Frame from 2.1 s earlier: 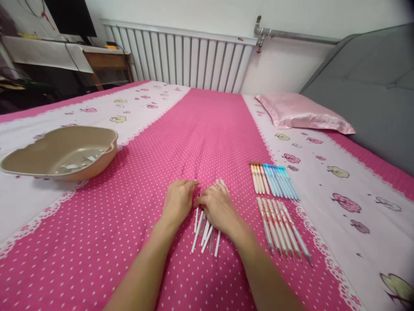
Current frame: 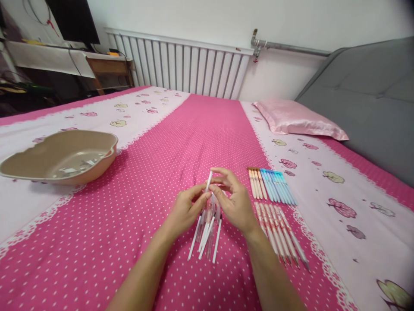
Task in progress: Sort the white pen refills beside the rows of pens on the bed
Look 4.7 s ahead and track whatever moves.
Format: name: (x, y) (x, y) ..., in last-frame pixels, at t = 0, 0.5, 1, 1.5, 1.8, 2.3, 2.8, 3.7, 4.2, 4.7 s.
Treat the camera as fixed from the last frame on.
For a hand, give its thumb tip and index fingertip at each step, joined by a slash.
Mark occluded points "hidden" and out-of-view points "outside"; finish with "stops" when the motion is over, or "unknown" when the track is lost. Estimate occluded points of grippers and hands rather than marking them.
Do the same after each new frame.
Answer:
white pen refill: (209, 181) (165, 173) (181, 195) (183, 191) (185, 195) (182, 188) (187, 180) (194, 181) (194, 180) (199, 185)
pale pink patterned pen barrel: hidden hidden hidden hidden hidden hidden (208, 189) (221, 175) (220, 177) (216, 180)
translucent pink pen cap: hidden (184, 201) (184, 201) (194, 200) (194, 201) (192, 201) stops
left hand: (211, 194)/(214, 196) (168, 178)/(173, 184) (187, 207)/(178, 215) (194, 200)/(183, 207) (194, 204)/(185, 212) (190, 198)/(186, 198) (188, 189)/(191, 193) (190, 188)/(194, 182) (186, 187)/(194, 180) (190, 190)/(195, 179)
right hand: (212, 186)/(213, 166) (221, 183)/(223, 169) (225, 196)/(224, 192) (218, 197)/(218, 200) (210, 203)/(211, 205) (201, 213)/(208, 219) (204, 191)/(206, 196) (228, 174)/(226, 175) (226, 175)/(224, 176) (222, 178)/(223, 176)

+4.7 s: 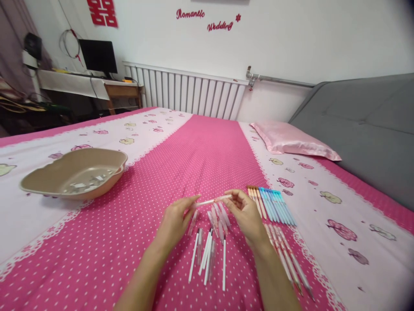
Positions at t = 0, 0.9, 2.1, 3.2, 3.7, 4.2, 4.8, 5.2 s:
left hand: (194, 208)/(199, 197) (214, 214)/(219, 219) (219, 217)/(225, 219) (220, 221)/(228, 221) (219, 220)/(228, 219) (217, 219)/(225, 220) (220, 222)/(219, 219) (220, 219)/(225, 212)
right hand: (224, 197)/(225, 195) (222, 196)/(221, 186) (226, 198)/(217, 187) (216, 210)/(215, 193) (218, 206)/(214, 192) (221, 200)/(214, 190) (214, 209)/(213, 195) (219, 203)/(213, 189)

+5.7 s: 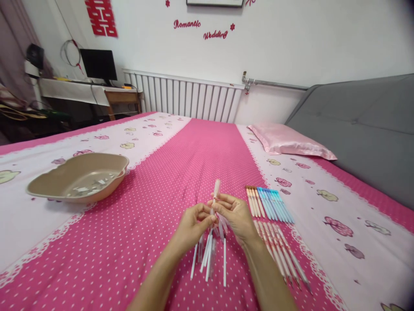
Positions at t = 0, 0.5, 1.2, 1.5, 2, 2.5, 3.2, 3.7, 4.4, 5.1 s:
pale pink patterned pen barrel: (215, 200) (214, 198) (212, 196) (192, 187) (207, 188) (370, 300) (303, 244) (303, 250) (303, 254) (303, 250)
left hand: (220, 215)/(214, 217) (215, 215)/(212, 217) (211, 209)/(212, 207) (198, 198)/(202, 195) (174, 210)/(168, 193) outside/(126, 307) outside outside outside outside
right hand: (212, 205)/(212, 195) (209, 205)/(211, 197) (209, 202)/(210, 193) (201, 208)/(199, 200) (214, 218)/(213, 214) outside (325, 280)/(325, 276) (324, 283)/(324, 283) (328, 290)/(316, 281) (321, 294)/(317, 287)

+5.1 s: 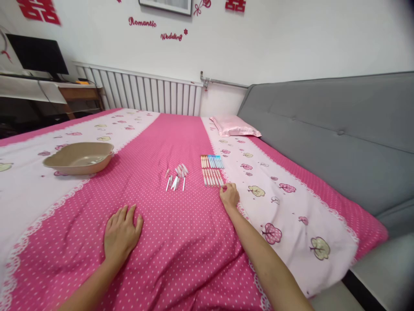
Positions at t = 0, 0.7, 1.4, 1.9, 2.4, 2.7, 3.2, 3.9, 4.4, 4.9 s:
right hand: (223, 188)/(223, 188) (221, 188)/(223, 189) (221, 188)/(222, 191) (220, 187)/(222, 190) (225, 188)/(225, 186) (225, 188)/(224, 187) (227, 195)/(234, 190) (277, 214)/(283, 210) stops

